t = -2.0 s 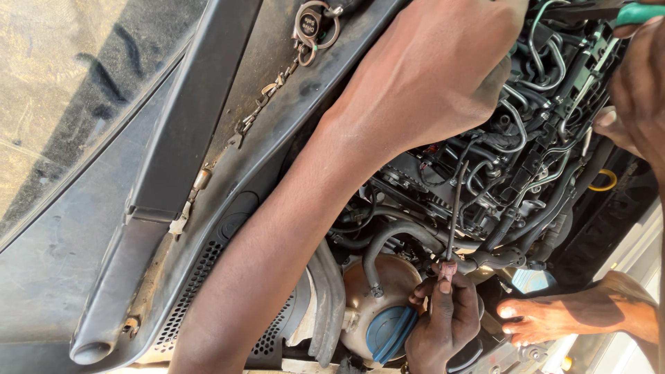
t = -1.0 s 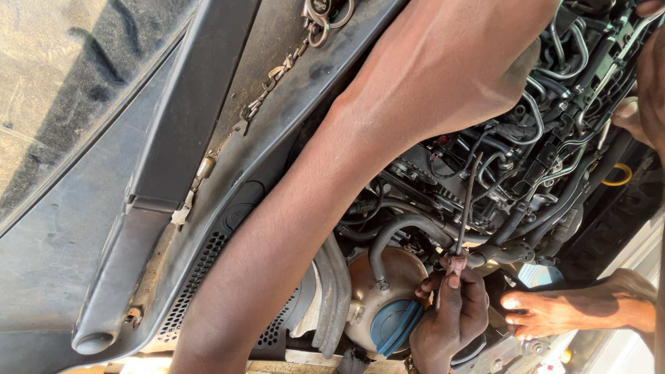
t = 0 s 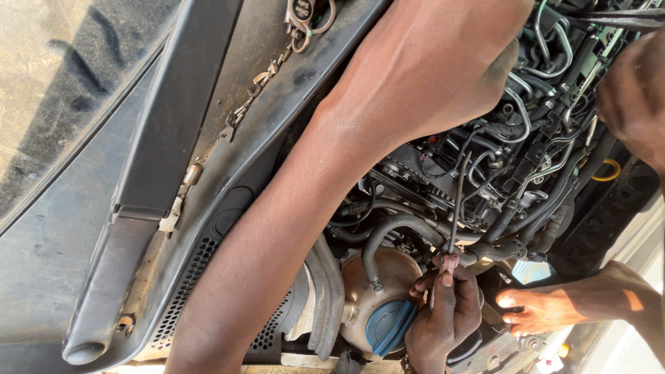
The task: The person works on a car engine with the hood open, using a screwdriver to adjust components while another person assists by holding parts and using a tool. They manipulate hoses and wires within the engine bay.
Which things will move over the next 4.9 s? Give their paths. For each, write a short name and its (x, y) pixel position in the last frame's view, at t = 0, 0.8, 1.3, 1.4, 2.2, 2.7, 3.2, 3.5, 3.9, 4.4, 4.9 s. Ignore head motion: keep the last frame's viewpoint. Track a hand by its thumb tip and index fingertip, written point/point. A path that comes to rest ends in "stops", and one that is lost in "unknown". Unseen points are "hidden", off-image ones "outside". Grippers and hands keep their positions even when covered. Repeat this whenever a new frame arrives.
left hand: (504, 35)/(510, 14) (514, 38)/(518, 22) (515, 42)/(514, 22) (510, 40)/(507, 24) (490, 30)/(506, 14) (488, 29)/(506, 15) (487, 28)/(507, 12) (486, 26)/(509, 11) (483, 28)/(506, 13) (484, 34)/(494, 25) (493, 41)/(495, 20)

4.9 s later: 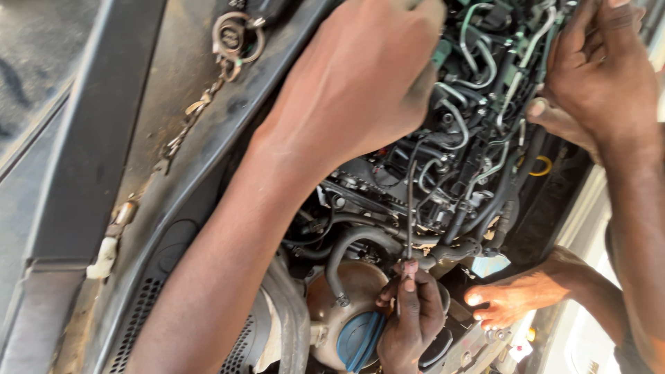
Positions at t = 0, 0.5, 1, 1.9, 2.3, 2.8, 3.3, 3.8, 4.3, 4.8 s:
thin dark screwdriver-like tool with pinkish handle: (410, 229) (409, 230) (407, 226) (408, 229) (404, 230) (408, 228) (428, 240) (409, 240) (410, 238) (401, 236)
left hand: (413, 63)/(411, 45) (421, 56)/(413, 53) (423, 61)/(408, 53) (419, 61)/(399, 54) (427, 60)/(406, 53) (418, 59)/(414, 40) (418, 52)/(412, 39) (422, 57)/(418, 52) (421, 56)/(420, 43) (429, 141)/(416, 122)

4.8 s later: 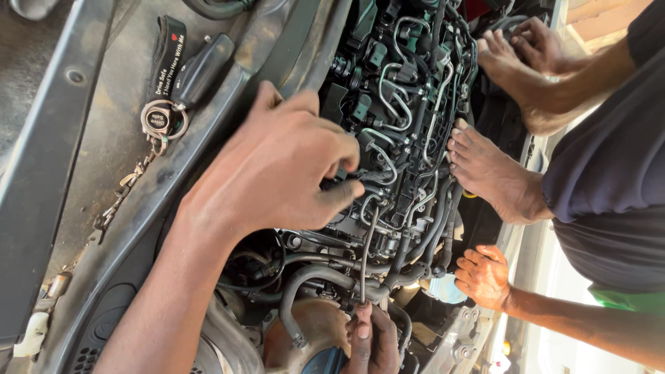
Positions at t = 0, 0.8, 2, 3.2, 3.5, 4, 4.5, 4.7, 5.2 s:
thin dark screwdriver-like tool with pinkish handle: (364, 274) (351, 281) hidden hidden hidden hidden hidden hidden hidden
left hand: (350, 194)/(336, 179) (338, 231)/(329, 222) (346, 128)/(335, 129) unknown
right hand: (366, 322)/(365, 307) (363, 304)/(373, 274) (380, 124)/(371, 120) (425, 150)/(416, 141) (390, 149)/(393, 146) (377, 152)/(380, 149) (396, 131)/(399, 133) (396, 132)/(399, 134) (395, 131)/(395, 138)

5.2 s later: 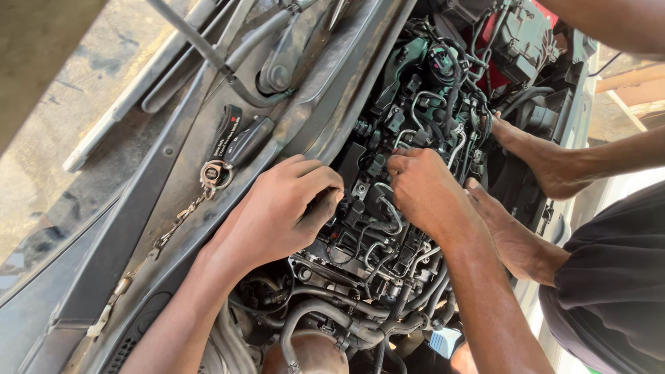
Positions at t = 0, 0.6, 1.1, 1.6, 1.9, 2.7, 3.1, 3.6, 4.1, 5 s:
left hand: (333, 203)/(335, 192) (332, 200)/(331, 192) (332, 201)/(334, 192) (332, 197)/(332, 189) (333, 196)/(332, 188) (325, 194)/(323, 188) stops
right hand: (401, 187)/(401, 192) (460, 172)/(431, 167) (408, 193)/(410, 194) (412, 180)/(399, 176) (420, 171)/(405, 172) (404, 190)/(402, 192) (433, 163)/(420, 166) (438, 174)/(431, 173) (438, 180)/(438, 181) (438, 178)/(435, 181)

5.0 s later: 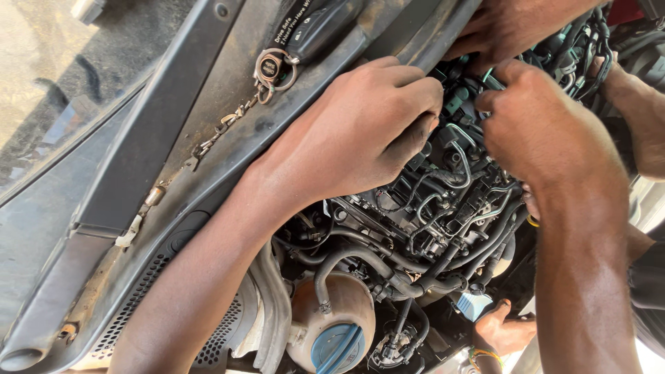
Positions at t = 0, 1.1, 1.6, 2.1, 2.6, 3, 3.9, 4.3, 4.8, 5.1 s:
left hand: (424, 124)/(415, 120) (423, 124)/(411, 121) (424, 130)/(429, 121) (424, 131)/(427, 119) (423, 133)/(429, 119) (421, 133)/(427, 119) (424, 129)/(427, 118) (421, 129)/(419, 123) (422, 129)/(425, 121) (426, 127)/(425, 119)
right hand: (536, 135)/(528, 138) (553, 127)/(543, 95) (623, 73)/(613, 52) (547, 109)/(518, 77) (532, 101)/(517, 94) (493, 116)/(492, 105) (507, 116)/(503, 110) (517, 114)/(505, 107) (506, 115)/(499, 106) (514, 111)/(506, 107)

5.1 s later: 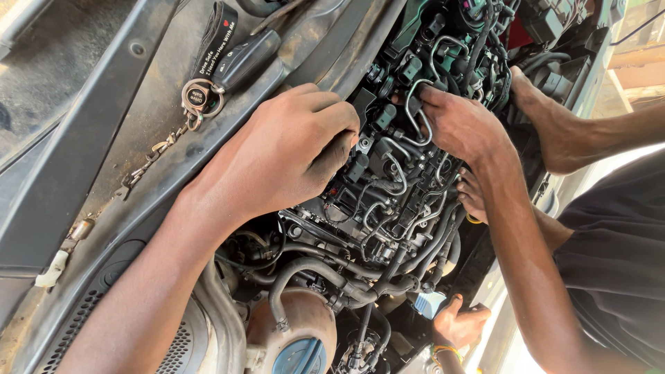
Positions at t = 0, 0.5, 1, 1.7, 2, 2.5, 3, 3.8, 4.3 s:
right hand: (448, 117)/(440, 114) (451, 107)/(434, 99) (448, 110)/(435, 101) (438, 119)/(427, 115) (453, 113)/(437, 104) (415, 109)/(400, 113) (410, 86)/(405, 86) (408, 106)/(405, 108) (410, 137)/(400, 135)

